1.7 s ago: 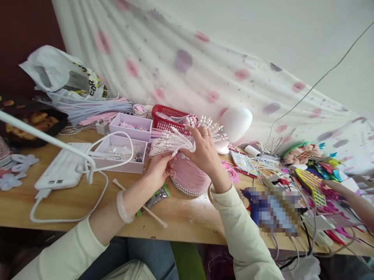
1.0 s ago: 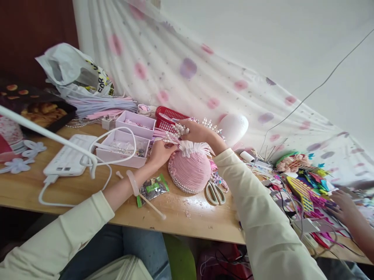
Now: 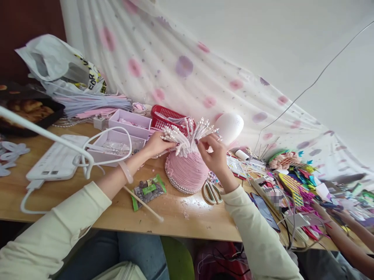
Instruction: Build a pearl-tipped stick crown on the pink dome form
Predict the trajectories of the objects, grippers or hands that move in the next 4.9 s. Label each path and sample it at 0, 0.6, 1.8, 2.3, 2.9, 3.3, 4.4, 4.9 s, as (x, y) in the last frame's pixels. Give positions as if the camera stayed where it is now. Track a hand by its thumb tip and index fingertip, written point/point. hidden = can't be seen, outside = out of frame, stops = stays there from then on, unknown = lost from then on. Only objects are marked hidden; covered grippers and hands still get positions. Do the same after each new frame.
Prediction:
left hand: (178, 144)/(176, 140) (179, 144)/(177, 143) (175, 148)/(178, 143) (177, 148)/(178, 141) (177, 147)/(179, 142) (161, 157)/(160, 159) (180, 195)/(180, 202) (173, 151)/(176, 146)
right hand: (198, 142)/(197, 144) (184, 145)/(187, 142) (184, 144)/(188, 146) (184, 144)/(188, 145) (184, 144)/(188, 147) (186, 147)/(187, 144) (184, 186)/(181, 193) (197, 207)/(196, 216)

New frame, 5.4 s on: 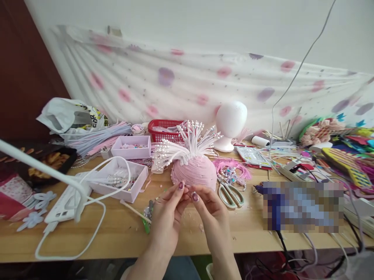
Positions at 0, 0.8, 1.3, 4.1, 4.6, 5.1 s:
left hand: (186, 186)/(182, 186) (203, 220)/(205, 211) (213, 232)/(217, 228) (177, 206)/(189, 212) (170, 205)/(179, 206) (169, 205)/(179, 207)

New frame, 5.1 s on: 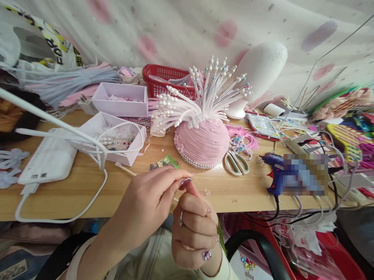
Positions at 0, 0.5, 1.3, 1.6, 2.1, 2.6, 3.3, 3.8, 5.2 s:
left hand: (179, 177)/(191, 179) (179, 176)/(191, 175) (175, 177)/(189, 174) (167, 170)/(176, 170) (174, 176)/(187, 179) (171, 177)/(184, 177) (167, 177)/(178, 175) (169, 177)/(179, 175) (164, 171)/(177, 169)
right hand: (186, 172)/(207, 214) (187, 179)/(199, 214) (187, 176)/(202, 212) (187, 179)/(198, 217) (184, 181)/(188, 215) (187, 178)/(200, 217) (187, 183)/(183, 210) (186, 179)/(181, 208) (184, 180)/(182, 211)

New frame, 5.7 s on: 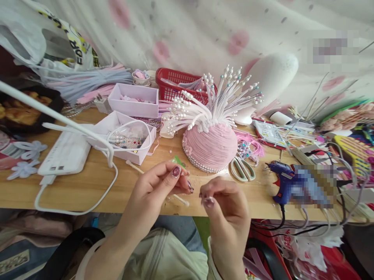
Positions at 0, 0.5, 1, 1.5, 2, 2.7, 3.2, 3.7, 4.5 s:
pink dome form with pearl-tipped stick crown: (210, 140) (210, 140) (210, 140) (209, 140) (213, 146) (213, 147) (214, 147) stops
left hand: (182, 168)/(187, 180) (228, 212)/(241, 213) (203, 177)/(207, 185) (189, 167)/(188, 164) (191, 139)/(192, 130) (198, 126)/(192, 125) (201, 126)/(197, 125) (205, 126)/(201, 123) (209, 117)/(201, 113)

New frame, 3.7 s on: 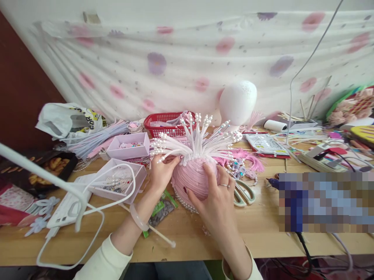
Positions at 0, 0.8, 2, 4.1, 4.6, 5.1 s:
left hand: (182, 157)/(179, 155) (182, 149)/(177, 147) (183, 146)/(177, 145) unknown
right hand: (191, 186)/(203, 164) (192, 187)/(203, 165) (193, 187)/(205, 166) (182, 148)/(184, 148) (186, 149)/(184, 148) (188, 149)/(186, 149)

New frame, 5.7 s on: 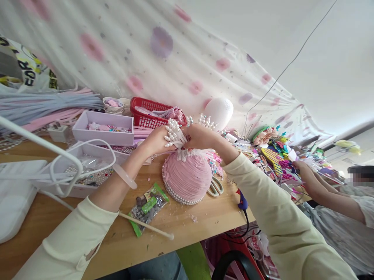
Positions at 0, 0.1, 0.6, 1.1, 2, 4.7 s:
left hand: (178, 146)/(179, 140) (179, 146)/(180, 140) (180, 147)/(180, 141) (180, 146)/(181, 142) (146, 140)/(150, 138) unknown
right hand: (186, 146)/(184, 146) (185, 147)/(184, 146) (186, 147)/(186, 147) (185, 146)/(185, 146) (215, 143)/(210, 132) (160, 233)/(166, 225)

